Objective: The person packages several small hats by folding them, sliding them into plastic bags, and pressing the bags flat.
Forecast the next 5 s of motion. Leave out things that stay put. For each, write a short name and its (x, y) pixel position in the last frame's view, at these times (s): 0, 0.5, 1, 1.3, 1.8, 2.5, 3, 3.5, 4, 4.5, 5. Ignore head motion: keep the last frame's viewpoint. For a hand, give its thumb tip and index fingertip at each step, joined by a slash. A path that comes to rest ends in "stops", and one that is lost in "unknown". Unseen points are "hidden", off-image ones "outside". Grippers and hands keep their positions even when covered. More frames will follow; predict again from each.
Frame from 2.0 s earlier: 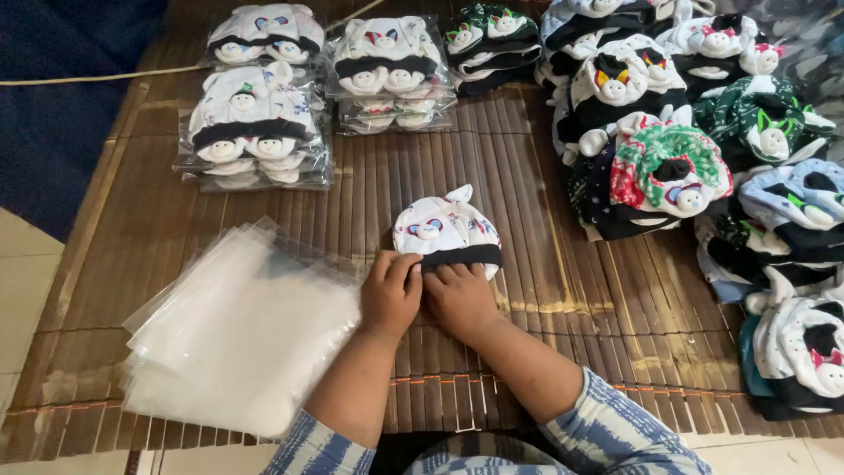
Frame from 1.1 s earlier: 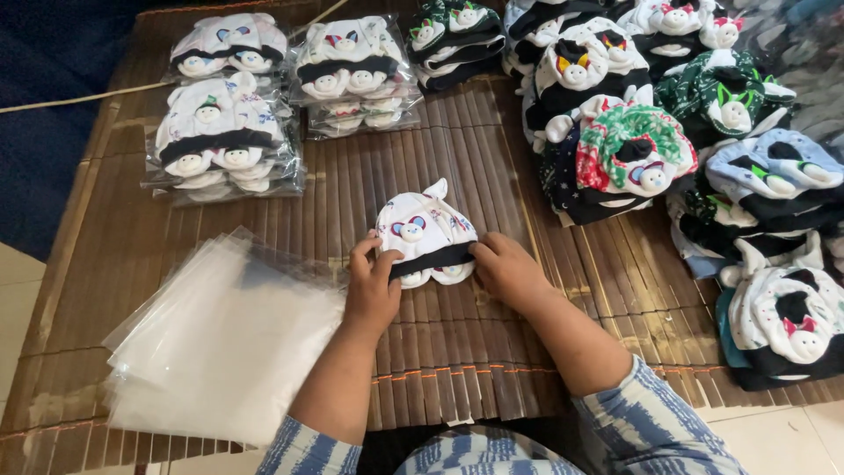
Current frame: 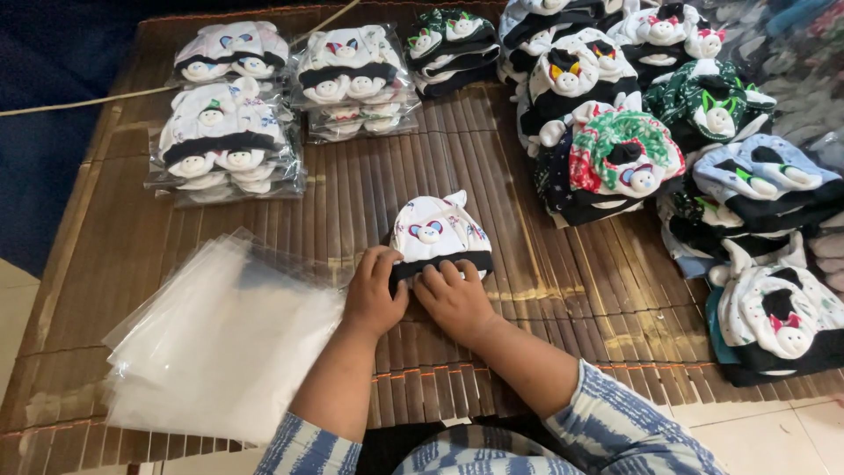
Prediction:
white patterned baby hat with black brim and matching booties: (442, 240) (442, 242) (437, 243) (447, 244) (457, 250) (472, 252) (473, 249) (459, 255) stops
left hand: (400, 282)/(403, 259) (400, 284)/(407, 259) (397, 279)/(406, 261) (404, 277)/(410, 261) (429, 296)/(434, 281) (335, 245)/(371, 229) (377, 258)/(374, 256) (441, 203)/(430, 222) (419, 201)/(405, 190) (454, 236)/(442, 216) (484, 271)/(481, 238)
right hand: (423, 281)/(417, 279) (419, 299)/(422, 292) (480, 274)/(480, 264) (492, 274)/(491, 262) (467, 276)/(458, 248) (423, 331)/(390, 307) (427, 314)/(408, 289) (464, 305)/(457, 264) (461, 303)/(455, 263) (495, 224)/(487, 207) (476, 202)/(472, 199)

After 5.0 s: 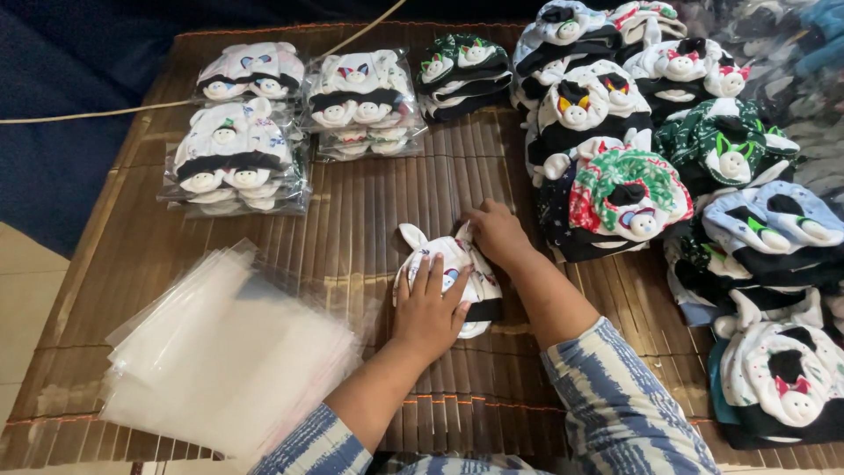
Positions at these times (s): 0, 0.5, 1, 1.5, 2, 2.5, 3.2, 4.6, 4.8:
white patterned baby hat with black brim and matching booties: (447, 282) (447, 283) (446, 281) (450, 281) (441, 283) (439, 283) (445, 281) (437, 273) (434, 270)
left hand: (468, 301)/(468, 268) (467, 301)/(466, 269) (466, 299)/(465, 267) (418, 279)/(409, 252) (429, 289)/(421, 258) (427, 294)/(415, 260) (422, 293)/(383, 287) (441, 291)/(427, 284) (432, 284)/(436, 284)
right hand: (472, 228)/(468, 225) (481, 246)/(486, 236) (577, 271)/(585, 273) (524, 286)/(523, 232) (434, 294)/(430, 264) (446, 307)/(437, 271) (471, 292)/(503, 289) (447, 294)/(453, 269) (424, 325)/(431, 278)

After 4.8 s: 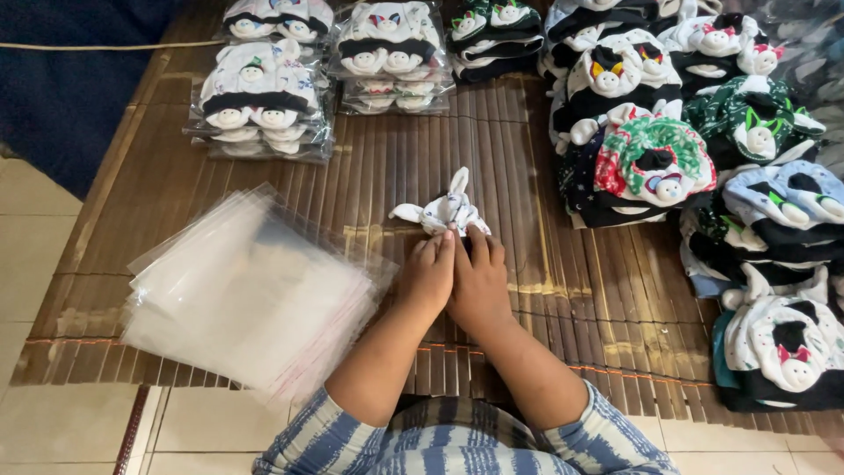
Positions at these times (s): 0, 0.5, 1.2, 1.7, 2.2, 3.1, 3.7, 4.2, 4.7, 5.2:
white patterned baby hat with black brim and matching booties: (452, 224) (460, 234) (533, 235) (559, 248) (559, 251) (556, 251) (556, 251) (500, 284) (522, 270) (528, 264)
clear plastic bag: (274, 290) (279, 297) (383, 214) (418, 210) (414, 207) (404, 201) (414, 201) (431, 204) stops
left hand: (453, 233)/(453, 238) (364, 346)/(330, 309) (406, 221)/(404, 202) (448, 262)/(459, 245) (421, 258)/(429, 239) (420, 239)/(419, 251) (427, 234)/(424, 248) (450, 241)/(445, 249) (468, 262)/(470, 260) (459, 264)/(464, 251)
right hand: (440, 275)/(451, 228) (459, 267)/(457, 241) (540, 255)/(545, 234) (564, 275)/(564, 254) (561, 279)/(561, 255) (559, 281)/(548, 252) (563, 285)/(553, 256) (529, 320)/(508, 293) (530, 307)/(527, 262) (526, 291)/(549, 252)

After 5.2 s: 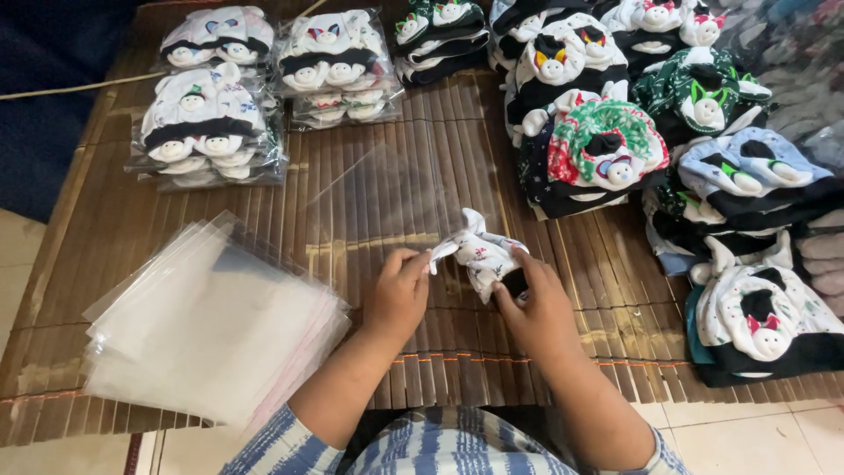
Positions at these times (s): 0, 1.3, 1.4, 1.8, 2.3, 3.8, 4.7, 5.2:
white patterned baby hat with black brim and matching booties: (492, 264) (473, 271) (469, 271) (460, 253) (469, 259) (442, 220) (441, 223) (449, 228)
clear plastic bag: (389, 218) (452, 235) (455, 241) (445, 239) (445, 242) (445, 240) (444, 244) (454, 256)
left hand: (426, 271)/(430, 258) (475, 295)/(482, 267) (482, 304)/(491, 273) (473, 297)/(482, 268) (470, 307)/(485, 268) (472, 310)/(488, 277) (439, 337)/(454, 300) (400, 258)/(380, 238)
right hand: (494, 292)/(511, 250) (483, 313)/(502, 277) (486, 319)/(498, 279) (471, 288)/(479, 256) (471, 325)/(482, 300) (428, 265)/(418, 248) (508, 315)/(496, 324) (511, 262)/(513, 258)

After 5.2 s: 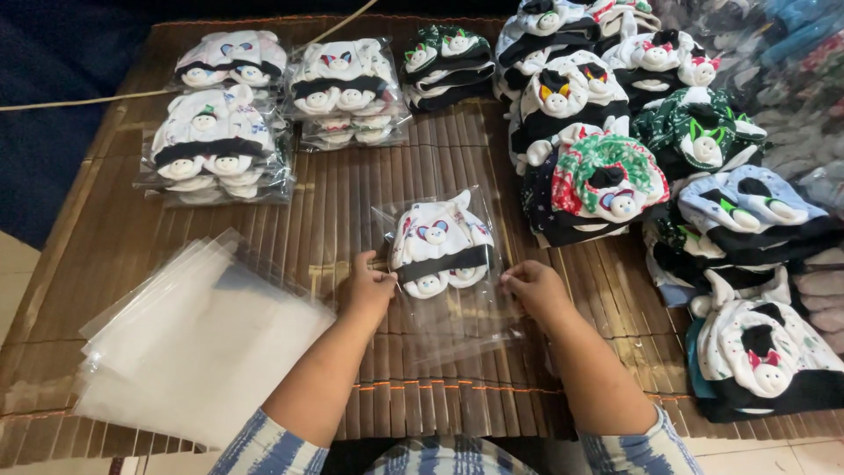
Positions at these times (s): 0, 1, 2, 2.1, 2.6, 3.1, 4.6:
clear plastic bag: (447, 276) (444, 284) (441, 284) (442, 286) (447, 294) (445, 292) (447, 267)
left hand: (394, 277)/(374, 257) (369, 216)/(370, 218) (434, 246)/(423, 211) (433, 247)/(422, 212) (403, 263)/(389, 231) (388, 311)/(374, 286) (387, 286)/(371, 253)
right hand: (504, 283)/(506, 280) (404, 322)/(396, 275) (441, 241)/(438, 213) (441, 242)/(438, 214) (481, 251)/(493, 225) (507, 302)/(512, 287) (511, 278)/(511, 276)

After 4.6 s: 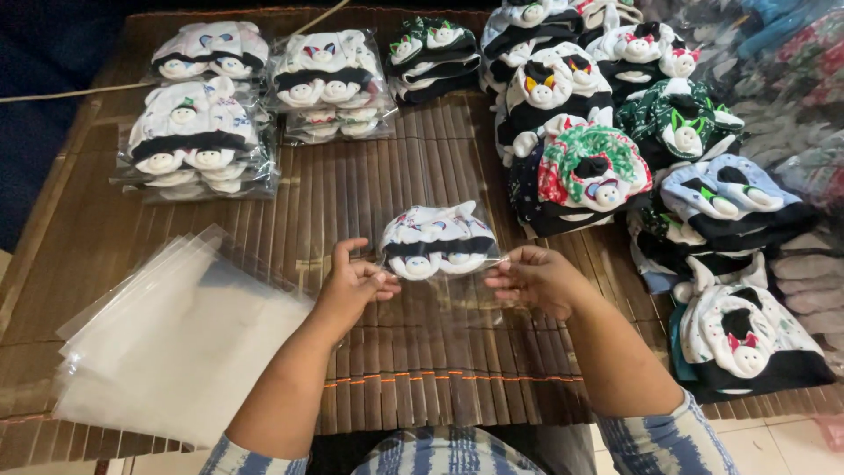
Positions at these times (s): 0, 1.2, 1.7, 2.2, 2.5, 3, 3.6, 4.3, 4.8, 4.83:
white patterned baby hat with black brim and matching booties: (438, 241) (434, 252) (438, 255) (426, 254) (425, 252) (423, 255) (431, 249) stops
left hand: (379, 275)/(363, 242) (373, 310)/(372, 256) (377, 290)/(374, 256) (370, 277)/(363, 260) (367, 275)/(369, 259) (360, 267)/(356, 252) (438, 243)/(419, 202) (437, 241)/(418, 209) stops
right hand: (502, 266)/(503, 264) (502, 289)/(502, 284) (500, 293)/(504, 290) (423, 257)/(430, 220) (418, 262)/(422, 224) (417, 251)/(423, 210) (428, 247)/(429, 206) (424, 252)/(430, 214) stops

